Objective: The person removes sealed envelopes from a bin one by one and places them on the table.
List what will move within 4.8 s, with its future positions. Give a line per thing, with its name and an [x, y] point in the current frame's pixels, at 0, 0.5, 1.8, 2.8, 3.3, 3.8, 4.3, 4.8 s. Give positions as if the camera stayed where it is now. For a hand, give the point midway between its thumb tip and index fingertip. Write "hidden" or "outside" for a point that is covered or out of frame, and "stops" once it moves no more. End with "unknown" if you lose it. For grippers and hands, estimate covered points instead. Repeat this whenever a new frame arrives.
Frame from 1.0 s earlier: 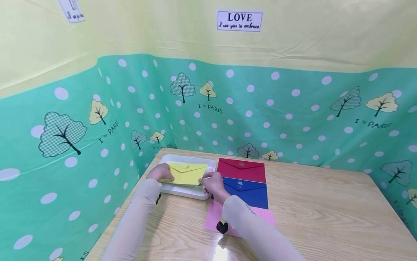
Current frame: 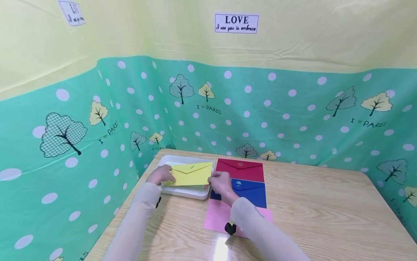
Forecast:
yellow envelope: [190, 174] [194, 174] [211, 174] [225, 176] [231, 177] [237, 178] [244, 180] [251, 181]
left hand: [169, 176] [171, 175] [187, 175] [200, 176] [204, 175] [205, 181] [204, 198] [203, 197]
right hand: [207, 179] [212, 179] [232, 179] [249, 183] [256, 185] [263, 187] [270, 190] [278, 190]

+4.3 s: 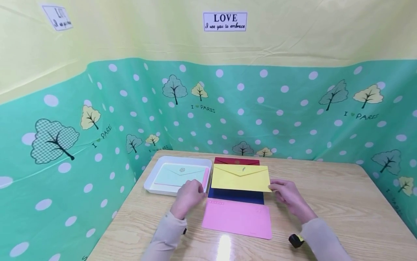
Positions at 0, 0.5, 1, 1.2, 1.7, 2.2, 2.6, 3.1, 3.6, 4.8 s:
yellow envelope: [241, 178] [248, 178] [256, 180] [260, 180] [267, 182] [276, 183] [284, 185] [291, 187] stops
right hand: [267, 186] [274, 186] [282, 189] [286, 189] [295, 191] [306, 193] [314, 195] [324, 198] [328, 199] [327, 197]

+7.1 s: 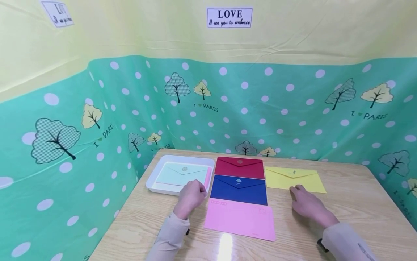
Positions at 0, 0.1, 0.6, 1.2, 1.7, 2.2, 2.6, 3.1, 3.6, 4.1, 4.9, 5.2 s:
left hand: [203, 197] [202, 197] [203, 197] [203, 197] [203, 196] [203, 197] [203, 197] [203, 197] [203, 196] [202, 194] [195, 180] [183, 165]
right hand: [293, 195] [292, 194] [292, 190] [291, 187] [291, 187] [290, 187] [291, 187] [291, 187] [290, 187] [287, 184] [256, 172] [238, 168]

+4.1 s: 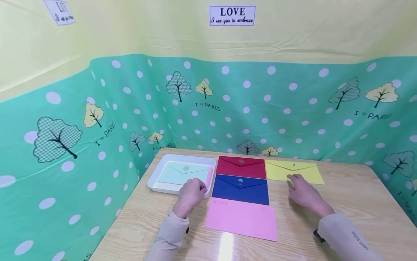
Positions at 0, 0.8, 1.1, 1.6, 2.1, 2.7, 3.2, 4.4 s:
left hand: [204, 193] [196, 179] [184, 165] [172, 161] unknown
right hand: [289, 184] [258, 172] [240, 167] [216, 164] [204, 170] [197, 181] [198, 177] [200, 173]

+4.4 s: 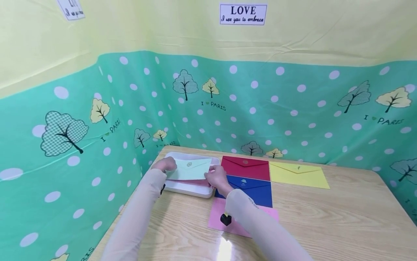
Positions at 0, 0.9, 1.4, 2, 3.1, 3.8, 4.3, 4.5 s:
pale mint green envelope: [189, 169] [195, 170] [200, 170] [211, 172] [227, 176] [237, 180] [244, 181] [246, 182]
left hand: [171, 166] [176, 164] [181, 164] [191, 166] [205, 170] [212, 172] [217, 173] [219, 172]
right hand: [204, 172] [213, 173] [221, 174] [234, 176] [252, 183] [261, 189] [268, 191] [271, 192]

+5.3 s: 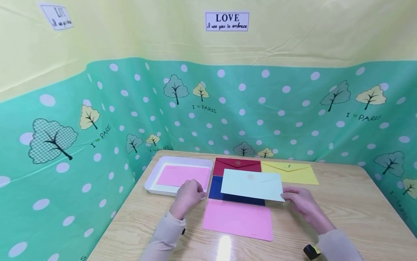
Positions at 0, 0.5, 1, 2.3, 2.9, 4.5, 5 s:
pale mint green envelope: [252, 185] [260, 188] [269, 192] [289, 196] [294, 197] hidden [296, 196]
right hand: [281, 195] [290, 198] [300, 202] [321, 207] [327, 207] unknown

